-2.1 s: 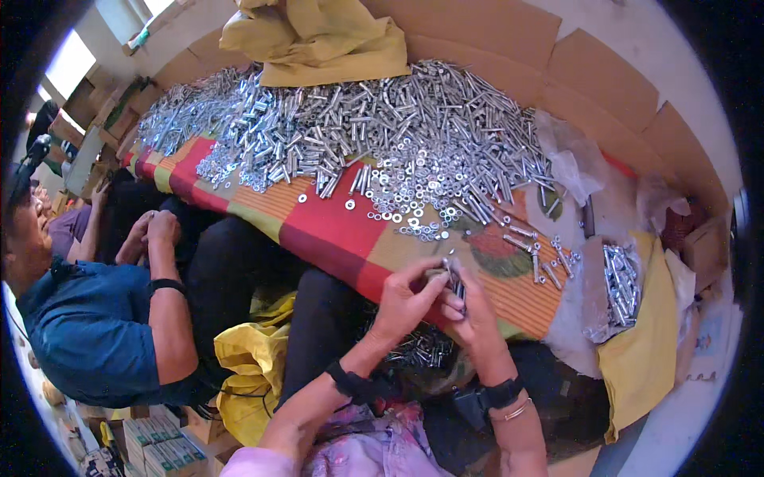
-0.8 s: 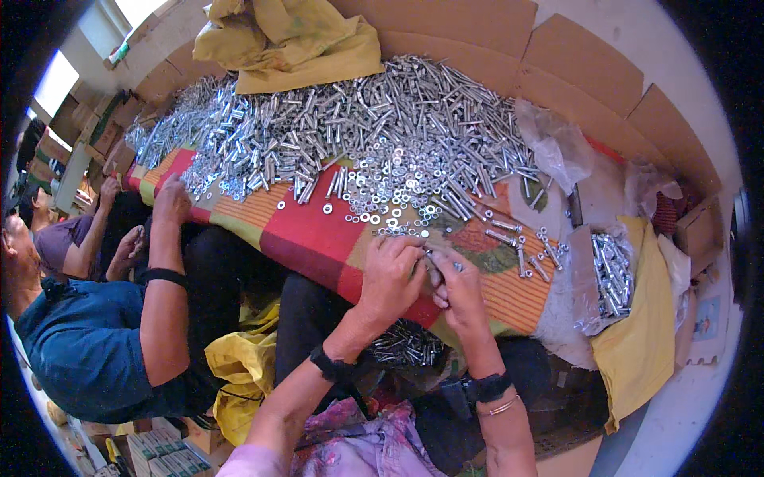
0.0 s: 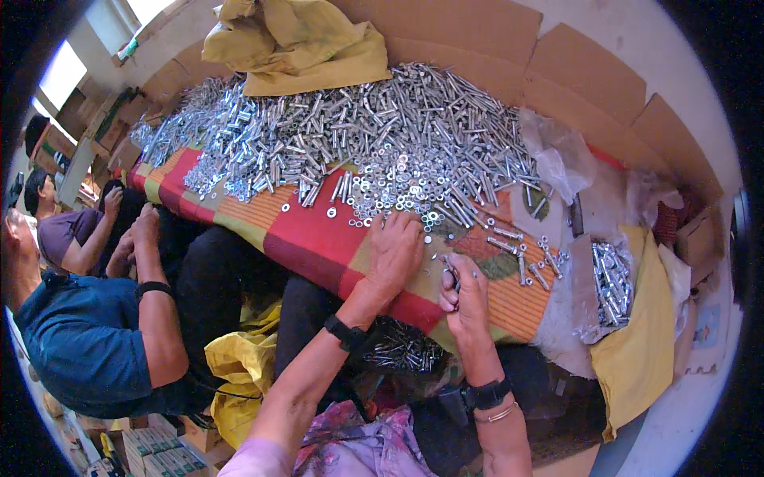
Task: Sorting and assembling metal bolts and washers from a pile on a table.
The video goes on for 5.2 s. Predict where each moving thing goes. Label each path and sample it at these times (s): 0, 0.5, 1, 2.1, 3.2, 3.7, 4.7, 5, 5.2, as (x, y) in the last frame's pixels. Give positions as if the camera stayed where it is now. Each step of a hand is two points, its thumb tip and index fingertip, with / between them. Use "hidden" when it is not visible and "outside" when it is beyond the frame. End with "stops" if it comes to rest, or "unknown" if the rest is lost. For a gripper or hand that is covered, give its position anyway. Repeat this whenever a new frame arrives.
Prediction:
handful of steel bolts: (454, 279) (448, 277) (469, 276) (479, 267) (502, 268) (490, 289) hidden hidden hidden
left hand: (420, 235)/(419, 229) (429, 254)/(426, 251) (437, 227)/(435, 215) (456, 248)/(453, 238) (462, 279)/(470, 260) (459, 294)/(465, 273) (448, 318)/(463, 298) (428, 324)/(446, 301) (422, 328)/(439, 310)
right hand: (454, 256)/(449, 260) (450, 257)/(444, 258) (475, 257)/(469, 263) (486, 248)/(478, 253) (490, 259)/(490, 247) (487, 280)/(493, 266) (425, 322)/(424, 293) (417, 346)/(433, 304) (436, 311)/(430, 314)

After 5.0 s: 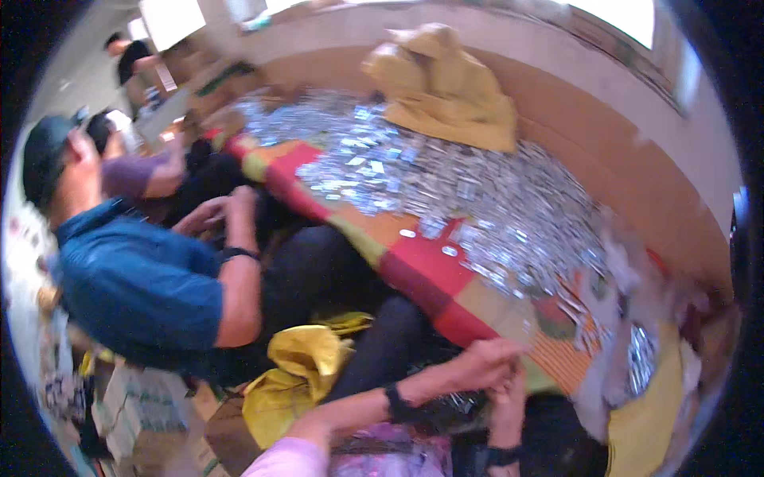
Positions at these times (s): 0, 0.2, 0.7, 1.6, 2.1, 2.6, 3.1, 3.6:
handful of steel bolts: hidden hidden hidden (584, 353) (537, 337) (516, 337) (525, 336) (534, 337)
silver anchor bolt sleeve: hidden hidden hidden (432, 230) (431, 236) (481, 296) (497, 330) (533, 330)
left hand: (505, 364)/(525, 347) (503, 365)/(521, 352) (505, 374)/(522, 362) (427, 238)/(423, 232) (425, 243)/(426, 237) (471, 295)/(475, 293) (488, 325)/(490, 325) (510, 281)/(511, 274)
right hand: (493, 379)/(510, 350) (507, 358)/(501, 359) (505, 366)/(498, 369) (603, 335)/(597, 323) (541, 329)/(531, 318) (508, 327)/(499, 335) (514, 328)/(510, 334) (541, 322)/(530, 320)

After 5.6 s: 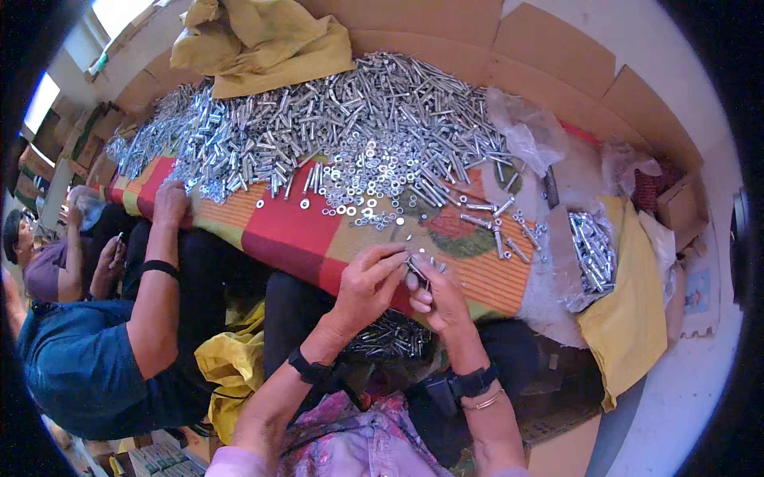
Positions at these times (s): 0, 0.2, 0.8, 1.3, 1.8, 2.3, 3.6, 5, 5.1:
left hand: (400, 267)/(406, 255) (401, 268)/(407, 258) (405, 271)/(410, 255) (393, 199)/(390, 189) (405, 201)/(400, 197) (416, 253)/(414, 247) (437, 298)/(443, 277) (334, 212)/(349, 205) (338, 216)/(354, 208)
right hand: (419, 257)/(418, 265) (423, 256)/(420, 266) (422, 258)/(422, 267) (429, 253)/(420, 259) (431, 251)/(421, 256) (437, 247)/(431, 247) (435, 280)/(418, 278) (424, 254)/(410, 250) (421, 256)/(407, 253)

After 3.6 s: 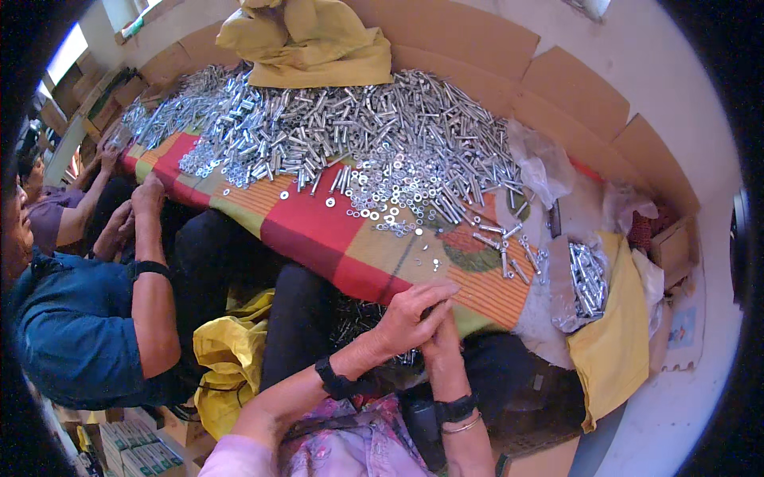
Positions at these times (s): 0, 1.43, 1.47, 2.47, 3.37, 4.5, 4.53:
silver anchor bolt sleeve: hidden (369, 221) (374, 225) (398, 275) (434, 261) stops
left hand: (443, 303)/(451, 284) (356, 213)/(369, 209) (360, 218)/(373, 213) (397, 276)/(399, 272) (386, 216)/(385, 208) (414, 229)/(412, 221) (413, 228)/(411, 221)
right hand: (439, 288)/(423, 286) (436, 262)/(422, 258) (432, 264)/(419, 260) (407, 278)/(407, 288) (444, 253)/(429, 253) (443, 255)/(439, 257) (443, 255)/(439, 256)

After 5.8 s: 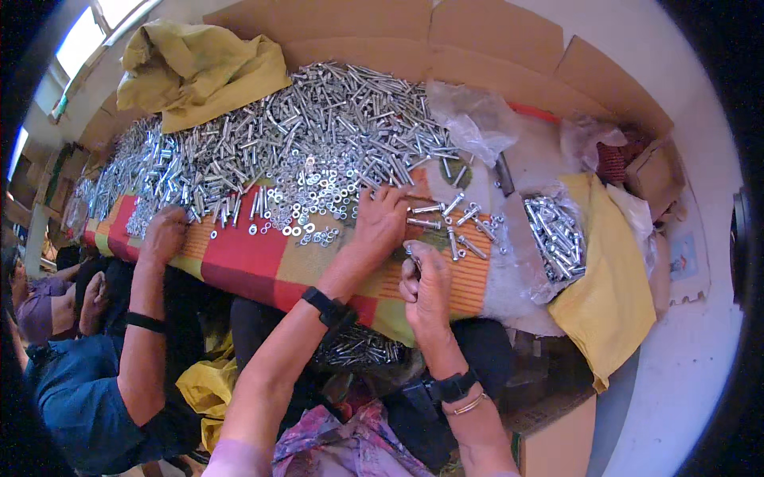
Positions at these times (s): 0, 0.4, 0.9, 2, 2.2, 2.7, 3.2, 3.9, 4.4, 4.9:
handful of steel bolts: (414, 262) (421, 261) (396, 293) hidden hidden (385, 275) (357, 260) (371, 274) (369, 272) (378, 268)
silver anchor bolt sleeve: (412, 256) (417, 253) (392, 288) (470, 279) hidden hidden hidden hidden hidden hidden
silver anchor bolt sleeve: hidden hidden hidden hidden hidden hidden (276, 223) (360, 261) (360, 263) (373, 261)
left hand: (403, 213)/(402, 206) (407, 247)/(409, 238) (379, 280)/(381, 269) (301, 259)/(312, 252) (251, 214)/(256, 213) (245, 180)/(236, 167) (267, 228)/(266, 224) (316, 249)/(322, 242) (321, 251)/(333, 251) (309, 211)/(308, 203)
right hand: (418, 247)/(411, 246) (428, 245)/(423, 242) (393, 275)/(388, 281) (477, 264)/(464, 261) (504, 218)/(496, 208) (377, 250)/(367, 249) (361, 257)/(351, 254) (372, 253)/(356, 259) (371, 247)/(354, 255) (377, 249)/(368, 256)

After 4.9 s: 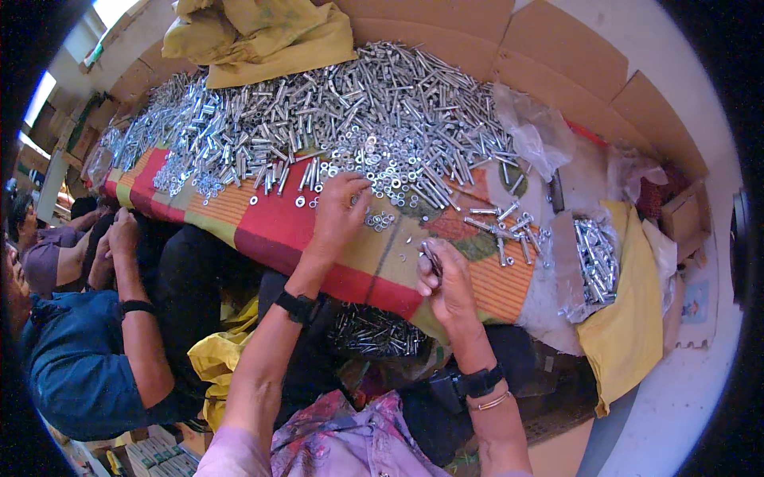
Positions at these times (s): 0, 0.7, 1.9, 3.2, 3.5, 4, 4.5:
handful of steel bolts: (432, 262) (427, 263) (431, 258) (431, 260) (444, 275) (447, 309) (434, 320)
silver anchor bolt sleeve: (429, 254) (422, 255) (428, 251) (427, 251) (426, 266) (429, 302) (433, 316)
left hand: (367, 191)/(366, 184) (365, 207)/(362, 200) (387, 215)/(384, 210) (419, 251)/(419, 240) (415, 271)/(422, 265) (420, 308)/(426, 295) (425, 323)/(432, 308)
right hand: (435, 243)/(424, 248) (428, 245)/(420, 250) (433, 239)/(422, 237) (434, 241)/(427, 240) (430, 264)/(433, 260) (446, 294)/(450, 280) (446, 305)/(444, 297)

